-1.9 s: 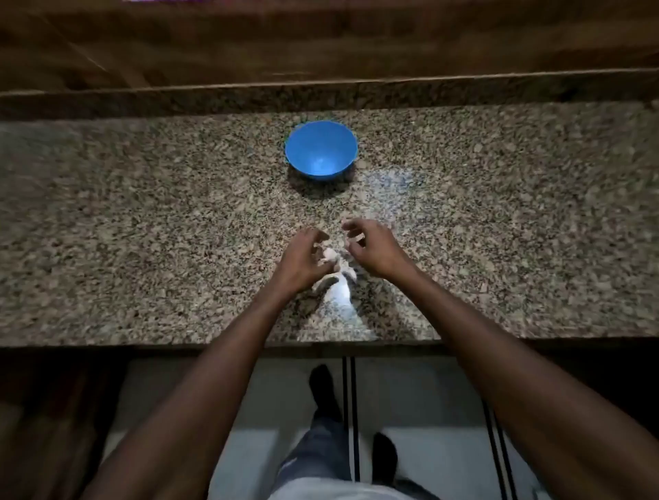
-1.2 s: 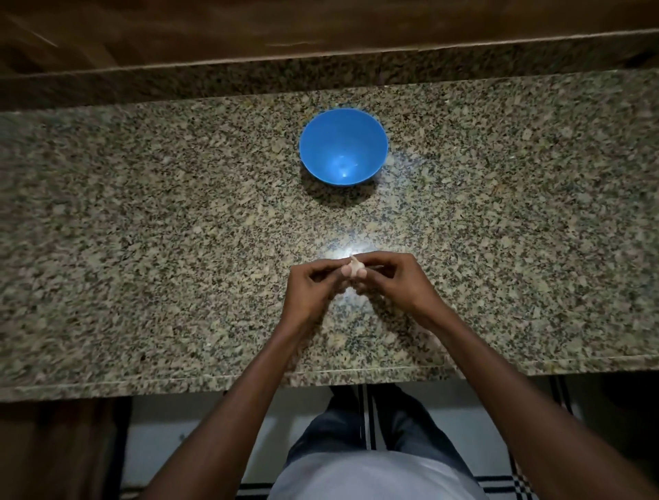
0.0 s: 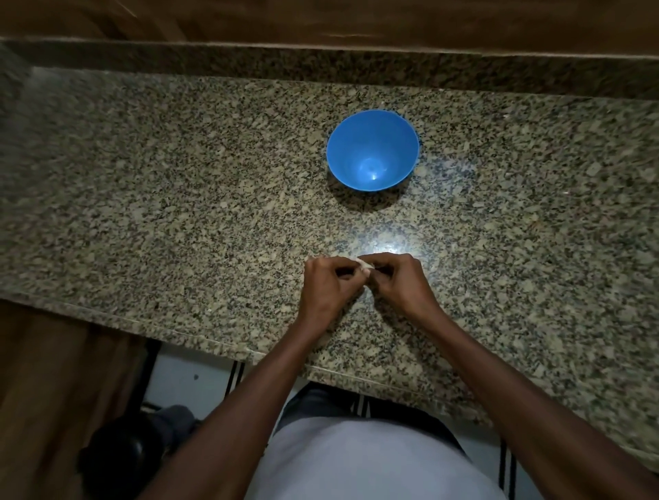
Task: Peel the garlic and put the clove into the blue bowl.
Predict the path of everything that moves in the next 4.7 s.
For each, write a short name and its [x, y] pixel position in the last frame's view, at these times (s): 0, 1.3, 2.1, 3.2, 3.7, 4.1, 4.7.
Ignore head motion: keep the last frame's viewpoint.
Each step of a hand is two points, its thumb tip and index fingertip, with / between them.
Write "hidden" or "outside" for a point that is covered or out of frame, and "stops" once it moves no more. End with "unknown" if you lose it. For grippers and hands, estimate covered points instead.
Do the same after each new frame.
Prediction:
left hand: [363, 268]/[357, 261] [364, 272]/[359, 266] [357, 271]/[354, 270] [346, 271]/[345, 262] [347, 270]/[345, 261] [346, 263]/[344, 254] [331, 274]/[330, 261]
right hand: [368, 270]/[361, 257] [372, 272]/[364, 257] [370, 276]/[359, 261] [351, 269]/[353, 261] stops

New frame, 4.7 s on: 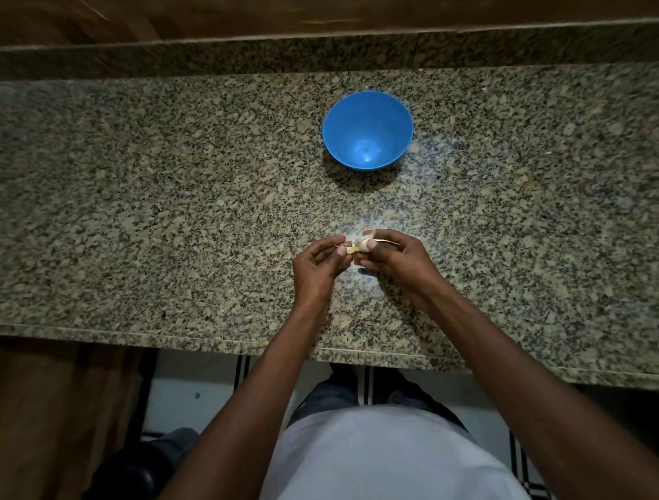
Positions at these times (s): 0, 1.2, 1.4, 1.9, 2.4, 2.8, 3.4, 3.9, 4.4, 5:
white garlic bulb: [366, 243] [313, 234] stops
small garlic clove: [351, 249] [379, 252] hidden hidden hidden hidden hidden hidden [369, 240] [371, 245]
left hand: [345, 254]/[342, 243] [358, 262]/[356, 252] [359, 261]/[357, 249] [359, 258]/[358, 248] [360, 256]/[358, 249] [351, 253]/[361, 252] [352, 251]/[358, 250] [351, 248]/[358, 248] [362, 239]/[365, 233] [368, 245]/[364, 240]
right hand: [369, 246]/[366, 239] [382, 249]/[380, 243] [388, 259]/[384, 264] [388, 241]/[392, 257] [376, 247]/[379, 253] [375, 241]/[378, 243] [386, 243]/[386, 252] [386, 252]/[386, 255] [374, 243]/[372, 241] [378, 243]/[376, 239]

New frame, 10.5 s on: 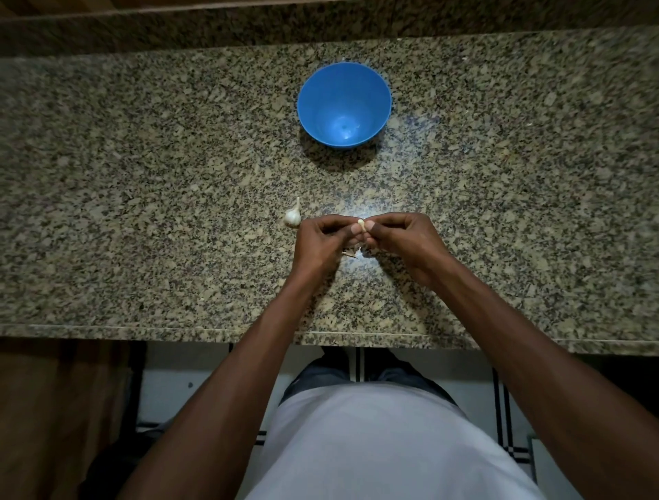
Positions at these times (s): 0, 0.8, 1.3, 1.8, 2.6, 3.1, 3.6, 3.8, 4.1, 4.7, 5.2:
small garlic clove: [361, 225] [361, 222] [360, 220] [361, 219] [375, 216] [368, 215] [392, 187] stops
left hand: [359, 230]/[357, 224] [358, 229]/[356, 224] [359, 220]/[355, 222] [359, 218]/[351, 213] [358, 219]/[351, 212] [365, 220]/[361, 216] [337, 224]/[341, 213] [332, 222]/[335, 210] [314, 237]/[326, 216] [340, 262]/[334, 234] [335, 252]/[338, 255]
right hand: [368, 227]/[366, 225] [366, 228]/[366, 222] [362, 220]/[361, 218] [367, 219]/[364, 214] [379, 221]/[374, 215] [374, 224]/[371, 218] [405, 187]/[395, 179] [371, 216]/[365, 216] [353, 251]/[348, 240] [362, 260]/[369, 246] [357, 257]/[353, 265]

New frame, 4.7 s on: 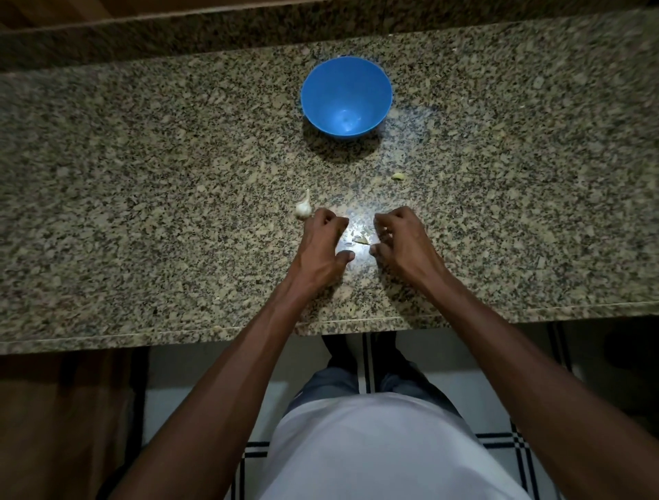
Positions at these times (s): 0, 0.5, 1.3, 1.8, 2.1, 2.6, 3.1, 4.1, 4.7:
papery garlic skin: [360, 239] [357, 243] [416, 218] [432, 222] [417, 225] [323, 252] outside outside hidden
left hand: [354, 250]/[346, 223] [349, 240]/[351, 243] [366, 234]/[368, 220] [384, 252]/[401, 224] [378, 263]/[376, 265] [281, 287]/[285, 283] outside outside outside
right hand: [376, 246]/[382, 233] [371, 244]/[367, 252] [419, 222]/[416, 222] [432, 228]/[432, 227] [418, 231]/[416, 230] [327, 257]/[326, 256] outside outside outside

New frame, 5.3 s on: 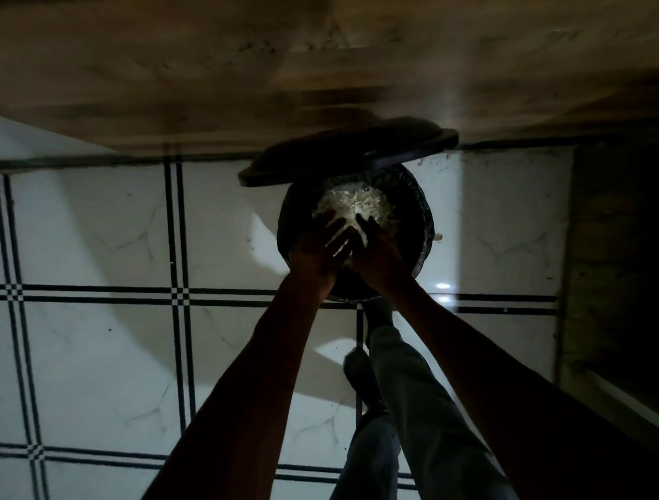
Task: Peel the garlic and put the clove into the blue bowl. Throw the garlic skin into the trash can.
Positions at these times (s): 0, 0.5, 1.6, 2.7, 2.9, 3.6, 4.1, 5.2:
left hand: [323, 227]/[331, 222] [428, 262]/[440, 258] unknown
right hand: [346, 233]/[349, 210] [532, 253]/[524, 240] unknown

